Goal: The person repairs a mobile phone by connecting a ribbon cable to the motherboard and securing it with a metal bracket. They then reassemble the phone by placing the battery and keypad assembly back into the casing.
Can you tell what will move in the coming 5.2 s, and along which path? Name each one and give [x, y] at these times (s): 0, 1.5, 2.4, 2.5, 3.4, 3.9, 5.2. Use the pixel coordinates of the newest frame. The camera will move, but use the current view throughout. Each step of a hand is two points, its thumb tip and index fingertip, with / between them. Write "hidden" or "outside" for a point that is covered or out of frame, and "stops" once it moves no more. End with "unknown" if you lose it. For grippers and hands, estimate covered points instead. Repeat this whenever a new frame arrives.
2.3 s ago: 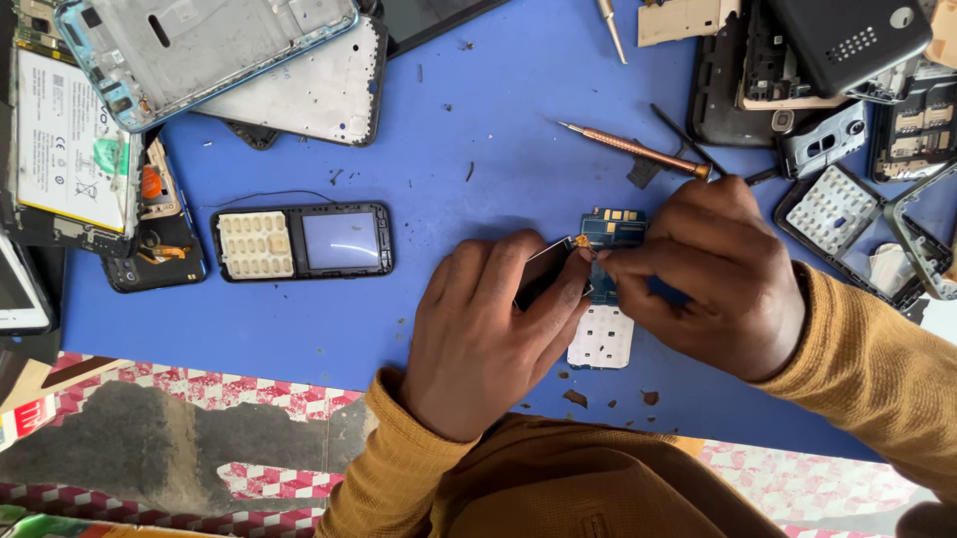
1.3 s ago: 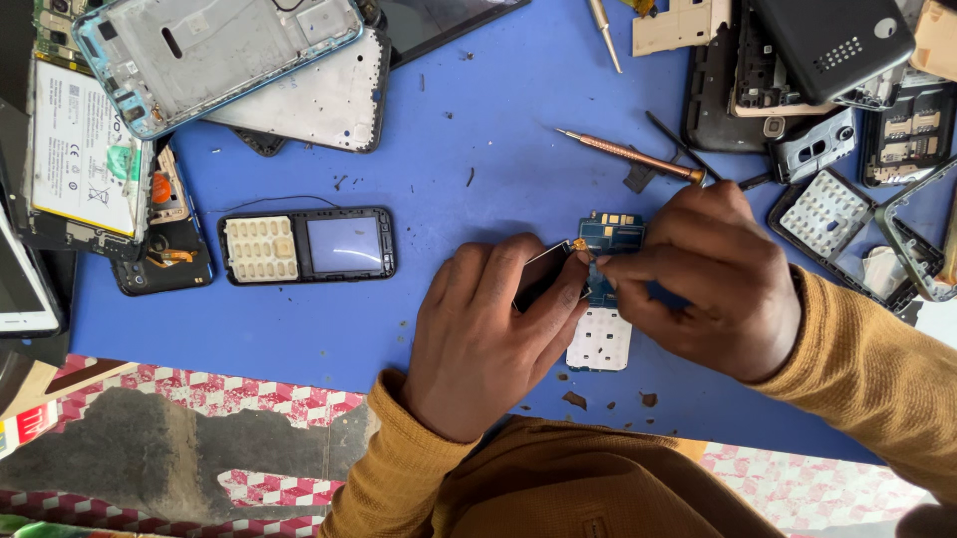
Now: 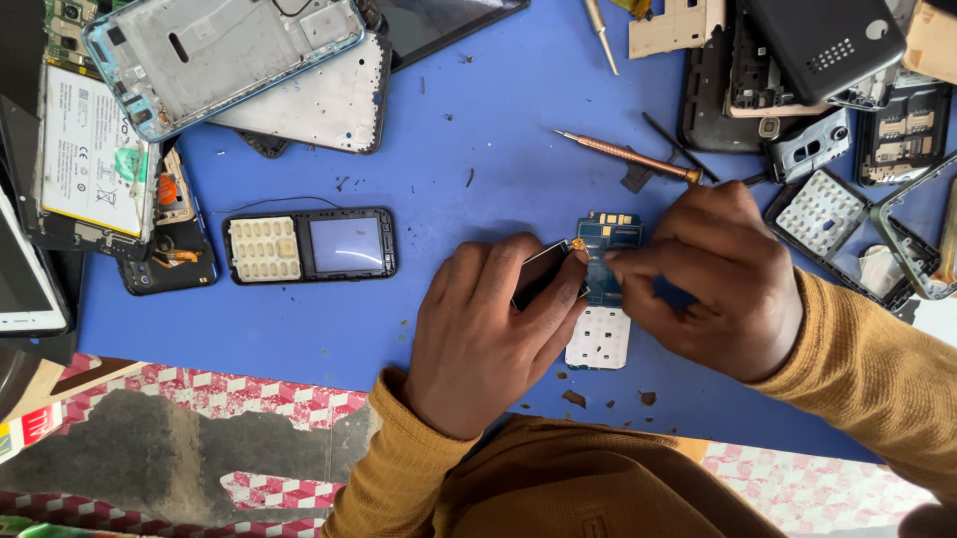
small LCD screen with ribbon cable: [540, 273] [542, 277] [613, 301] [615, 274] [622, 303] [625, 281] [576, 332]
thin flat metal blade tool: [598, 259] [628, 232] [662, 291] [668, 278] [667, 298] [686, 277] [622, 303]
left hand: [575, 305]/[578, 257] [577, 313]/[582, 262] [598, 327]/[602, 251] [580, 349]/[577, 291] [561, 353]/[584, 303] [569, 350]/[587, 324] [580, 381]/[564, 369]
right hand: [630, 267]/[617, 257] [654, 235]/[655, 231] [625, 308]/[645, 281] [628, 294]/[656, 272] [623, 311]/[645, 292] [646, 301]/[672, 262] [625, 368]/[609, 290]

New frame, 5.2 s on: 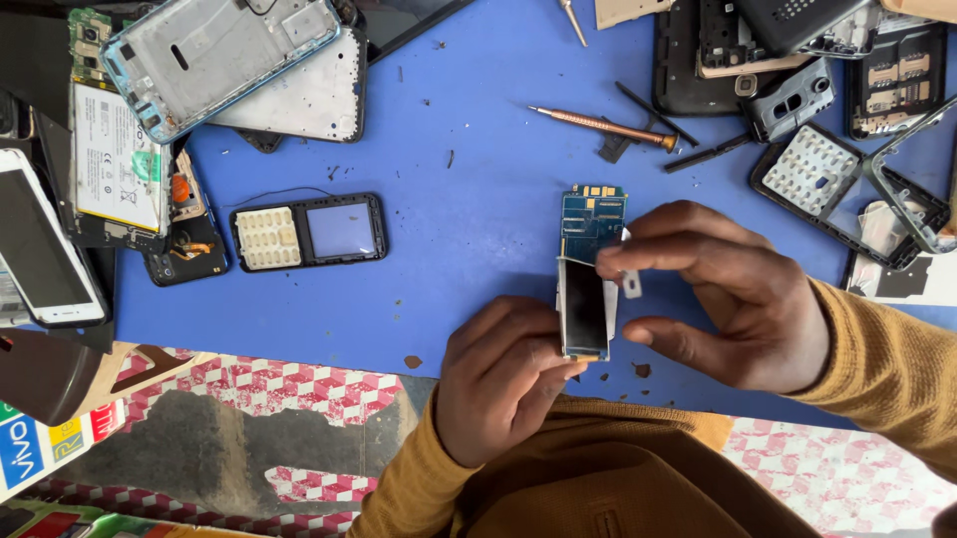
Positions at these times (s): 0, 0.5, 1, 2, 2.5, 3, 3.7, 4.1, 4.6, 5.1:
small LCD screen with ribbon cable: [585, 308] [635, 233] [603, 304] [608, 310] [612, 317] [622, 319] stops
thin flat metal blade tool: [630, 275] [723, 215] hidden hidden hidden hidden hidden hidden [640, 289] [641, 293]
left hand: [592, 357]/[574, 345] [572, 323]/[541, 282] [587, 340]/[582, 320] [584, 331]/[583, 315] [590, 314]/[602, 280] [598, 311]/[607, 274] [594, 317]/[602, 281] [599, 306]/[605, 278] [587, 306]/[602, 282] [600, 304]/[604, 280]
right hand: [637, 341]/[615, 262] [692, 238]/[713, 198] [634, 374]/[632, 326] [665, 306]/[646, 267] [672, 316]/[641, 279] [663, 309]/[643, 272] [644, 301]/[633, 274] [690, 316]/[669, 275] [663, 327]/[645, 288] [648, 317]/[643, 289]

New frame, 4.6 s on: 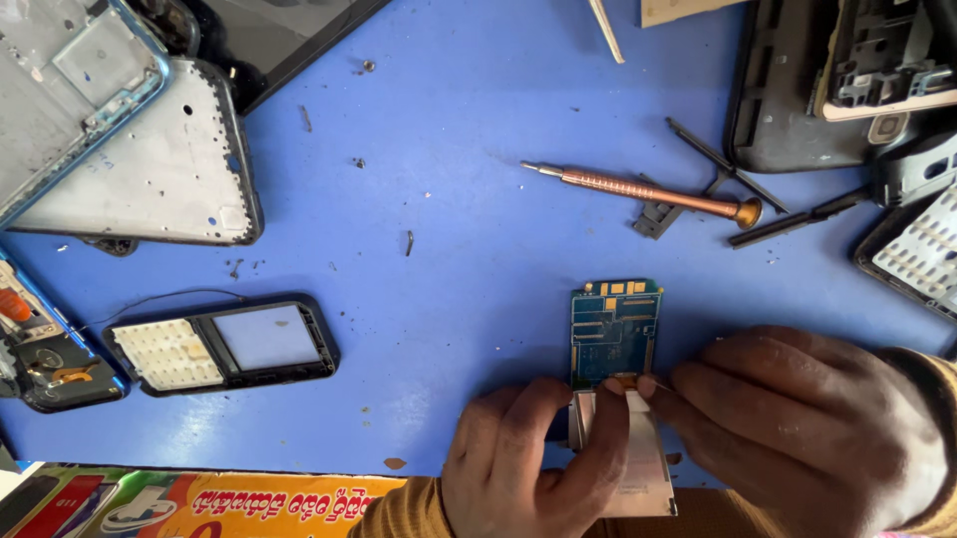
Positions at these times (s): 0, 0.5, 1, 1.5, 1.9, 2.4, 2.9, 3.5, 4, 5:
thin flat metal blade tool: [662, 387] [664, 397] [666, 392] [668, 397] [668, 396] [666, 397] [666, 396] [675, 389] [669, 396] [644, 376]
left hand: [595, 408]/[614, 390] [611, 407]/[617, 388] [613, 405]/[618, 386] [613, 407]/[618, 386] [617, 406]/[618, 387] [615, 397]/[616, 388] [616, 401]/[617, 387] [600, 399]/[612, 389] stops
right hand: [689, 439]/[670, 393] [671, 429]/[667, 397] [663, 420]/[675, 391] [662, 423]/[672, 394] [657, 421]/[678, 396] [657, 415]/[674, 391] [654, 412]/[673, 389] [712, 455]/[680, 380] [684, 408]/[693, 379] [675, 416]/[675, 367]

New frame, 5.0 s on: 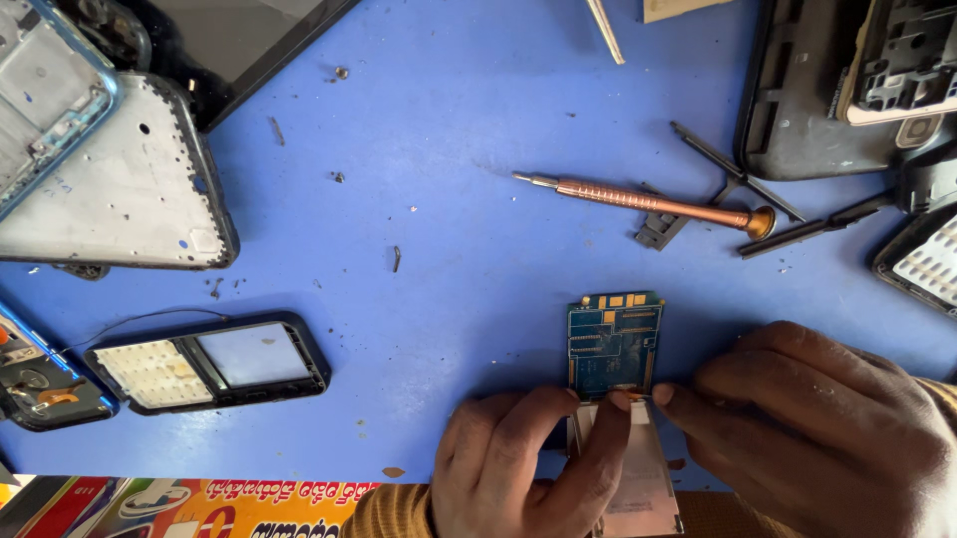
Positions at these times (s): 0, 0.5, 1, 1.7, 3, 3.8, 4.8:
thin flat metal blade tool: [644, 396] [645, 397] [648, 374] [648, 397] [652, 394] [659, 398] [667, 371]
left hand: [603, 422]/[620, 396] [610, 425]/[619, 399] [616, 415]/[623, 396] [617, 406]/[623, 395] [620, 409]/[630, 389] [613, 415]/[628, 402] [612, 421]/[626, 407]
right hand: [677, 438]/[676, 389] [680, 431]/[673, 384] [676, 408]/[679, 378] [671, 432]/[675, 392] [677, 418]/[687, 391] [677, 419]/[693, 404] [654, 403]/[654, 380]

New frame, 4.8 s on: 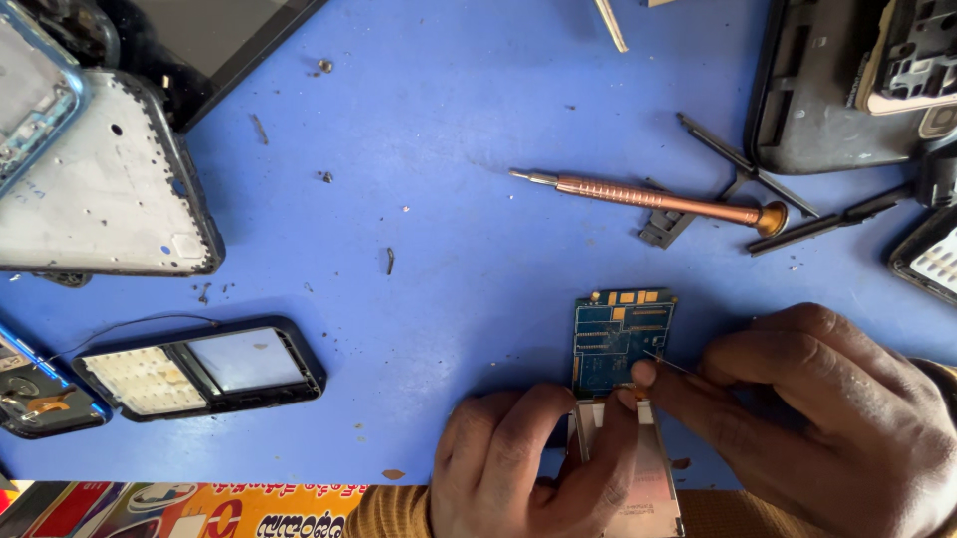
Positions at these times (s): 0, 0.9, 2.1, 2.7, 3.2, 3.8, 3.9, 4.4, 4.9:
small LCD screen with ribbon cable: [641, 468] [637, 470] [631, 462] [629, 455] [631, 456] [623, 460] [621, 462] [617, 458] [613, 459]
thin flat metal blade tool: [671, 366] hidden [665, 409] [657, 415] [656, 406] [673, 377] stops
left hand: [615, 418]/[629, 403] [605, 419]/[619, 404] [579, 445]/[629, 407] [568, 446]/[624, 404] [565, 451]/[624, 407] [574, 441]/[617, 404] [574, 440]/[617, 411] [560, 453]/[610, 398] [563, 450]/[615, 410]
right hand: [658, 399]/[658, 376] [677, 423]/[683, 387] [699, 424]/[694, 419] [691, 426]/[689, 425] [693, 416]/[688, 417] [697, 416]/[639, 406] [706, 420]/[640, 404] [691, 414]/[632, 413] [680, 416]/[629, 422]

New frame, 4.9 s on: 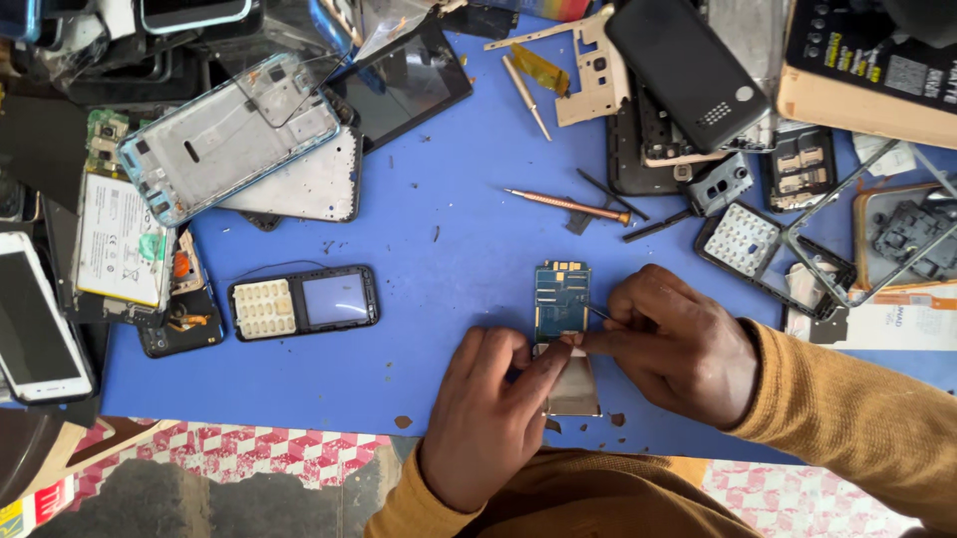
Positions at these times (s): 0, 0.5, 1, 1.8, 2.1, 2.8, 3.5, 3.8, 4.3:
small LCD screen with ribbon cable: [571, 381] [570, 381] [572, 380] [578, 377] [567, 401] [563, 405] [564, 420] [556, 408] [560, 372]
left hand: [536, 392]/[567, 337] [540, 391]/[564, 339] [541, 387]/[569, 334] [551, 388]/[567, 345] [545, 400]/[559, 365] [537, 406]/[551, 377] [536, 420]/[553, 394] [531, 405]/[545, 384] [534, 374]/[561, 348]
right hand: [613, 347]/[577, 341] [614, 348]/[576, 342] [619, 357]/[579, 342] [624, 324]/[616, 314] [683, 254]/[643, 232] [592, 291]/[582, 297] [614, 307]/[589, 304] [594, 281]/[577, 265] [625, 264]/[608, 238]

